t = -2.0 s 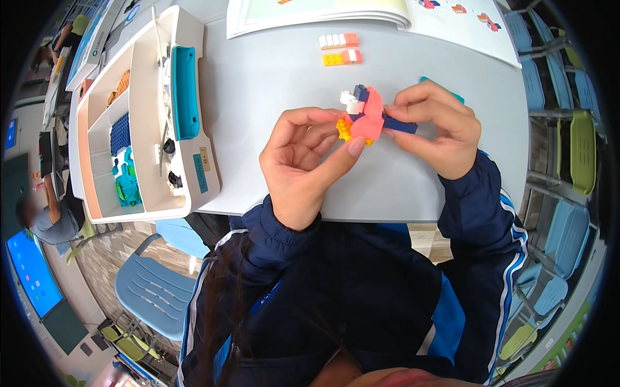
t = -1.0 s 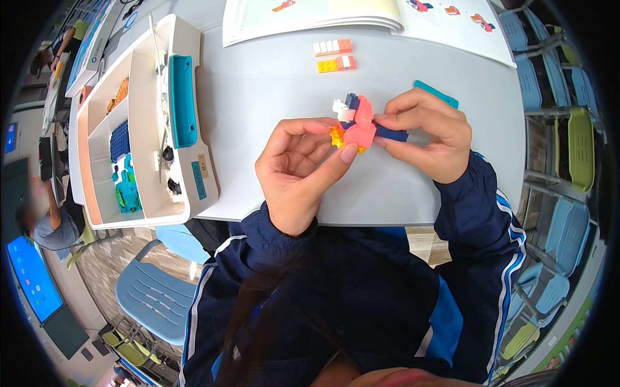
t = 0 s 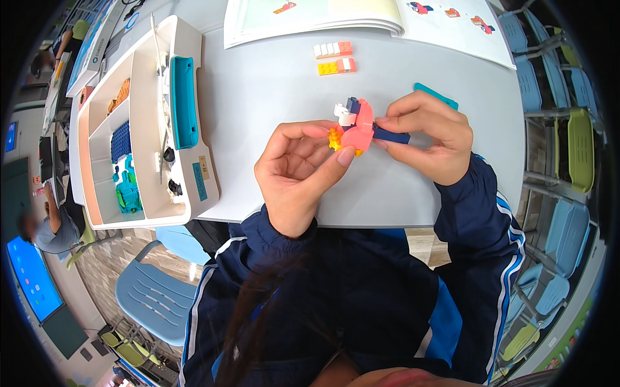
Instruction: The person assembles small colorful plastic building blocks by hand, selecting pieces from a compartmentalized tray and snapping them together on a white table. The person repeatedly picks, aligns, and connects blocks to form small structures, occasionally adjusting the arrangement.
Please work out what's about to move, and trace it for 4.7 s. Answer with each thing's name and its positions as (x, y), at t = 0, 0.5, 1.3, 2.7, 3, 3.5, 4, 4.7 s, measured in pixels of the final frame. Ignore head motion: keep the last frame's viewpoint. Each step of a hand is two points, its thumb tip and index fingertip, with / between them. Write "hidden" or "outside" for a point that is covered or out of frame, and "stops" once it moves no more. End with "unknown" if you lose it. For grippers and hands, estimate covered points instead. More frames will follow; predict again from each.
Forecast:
navy, pink and white block assembly: (367, 124) (366, 126) (356, 127) (359, 124) (358, 125) (365, 107) (362, 134) (367, 131)
yellow block base with pink sides: (347, 143) (350, 144) (351, 144) (346, 142) (346, 142) (315, 121) (311, 120) (311, 120)

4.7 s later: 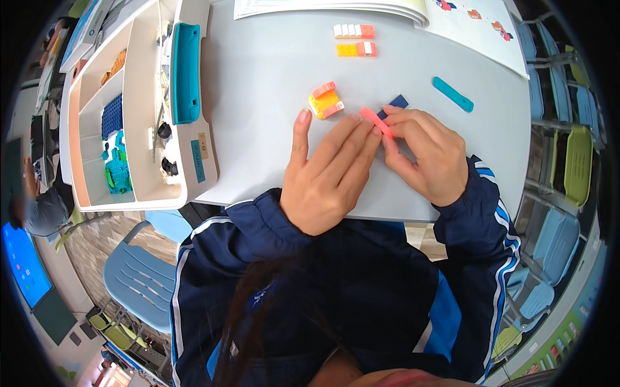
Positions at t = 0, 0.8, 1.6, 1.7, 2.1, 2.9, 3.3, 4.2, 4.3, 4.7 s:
navy, pink and white block assembly: (381, 119) (377, 126) (389, 135) (389, 137) (390, 136) (393, 143) (391, 137) stops
left hand: (349, 159)/(370, 136) (349, 169)/(374, 139) (352, 166)/(374, 143) (361, 163)/(375, 147) (356, 162)/(381, 144) (362, 166)/(384, 150) (368, 168)/(383, 147) (332, 169)/(361, 152) (330, 166)/(356, 150) (332, 143)/(336, 112)
right hand: (389, 136)/(395, 128) (398, 136)/(394, 123) (394, 125)/(387, 113) (392, 122)/(384, 114) (409, 133)/(407, 125) (396, 136)/(400, 136) (396, 133)/(393, 126) (399, 152)/(390, 133) (400, 149)/(388, 136) (395, 147)/(396, 134)

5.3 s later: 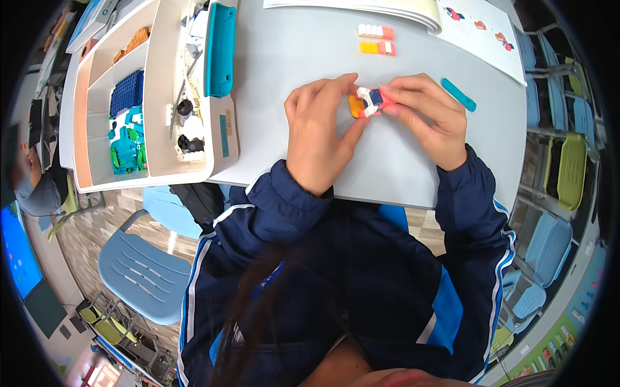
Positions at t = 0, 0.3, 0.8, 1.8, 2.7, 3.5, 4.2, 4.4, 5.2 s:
navy, pink and white block assembly: (378, 99) (370, 103) (371, 105) (364, 101) (369, 110) (366, 117) (368, 116) (370, 124) (369, 123)
left hand: (361, 120)/(356, 77) (360, 121)/(359, 78) (360, 123)/(361, 87) (358, 102)/(355, 78) (358, 106)/(362, 98) (362, 109)/(359, 102) (363, 111)/(355, 103) (362, 114)/(354, 111) (365, 121)/(352, 108)
right hand: (388, 111)/(382, 91) (387, 111)/(372, 98) (401, 111)/(377, 102) (396, 107)/(373, 98) (369, 130)/(366, 88) (373, 130)/(370, 107) (374, 135)/(374, 108) (377, 135)/(375, 110) (367, 140)/(365, 112)

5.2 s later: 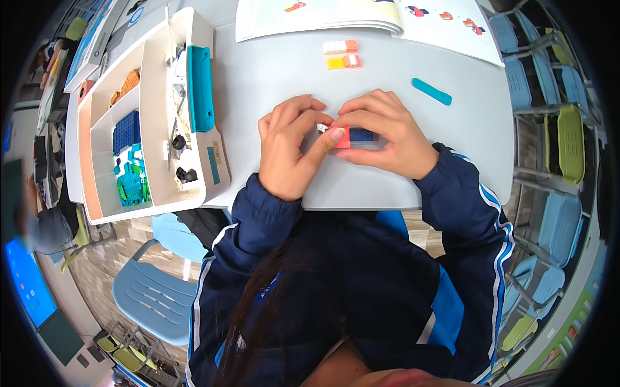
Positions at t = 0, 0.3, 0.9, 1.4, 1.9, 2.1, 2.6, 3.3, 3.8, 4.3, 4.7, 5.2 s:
navy, pink and white block assembly: (346, 135) (346, 133) (347, 116) (350, 109) (332, 108) (332, 108) (328, 101) (303, 94) (301, 94) (303, 95) (306, 94) (315, 89)
yellow and pink block strip: (343, 62) (343, 62) (343, 62) (343, 62) (343, 62) (343, 62) (354, 65) (355, 56) (356, 66) (351, 63) (352, 61) (339, 109)
white and pink toothed block strip: (340, 46) (340, 46) (340, 46) (340, 46) (340, 46) (340, 46) (350, 54) (354, 68) (348, 66) (350, 69) (350, 68) (343, 120)
left hand: (341, 135)/(329, 124) (340, 134)/(331, 125) (334, 129)/(326, 114) (333, 143)/(336, 121) (328, 140)/(315, 101) (326, 142)/(314, 101) (314, 126)/(309, 98) (303, 126)/(287, 92) (307, 126)/(287, 91) (305, 127)/(288, 91) (306, 123)/(286, 88) (333, 133)/(316, 99)
right hand: (347, 152)/(340, 126) (347, 148)/(338, 130) (354, 130)/(336, 103) (360, 122)/(357, 107) (368, 73)/(368, 41) (353, 72)/(344, 41) (366, 73)/(361, 59) (372, 63)/(365, 42) (372, 72)/(365, 56) (370, 70)/(364, 59) (368, 67)/(359, 58) (360, 110)/(339, 89)

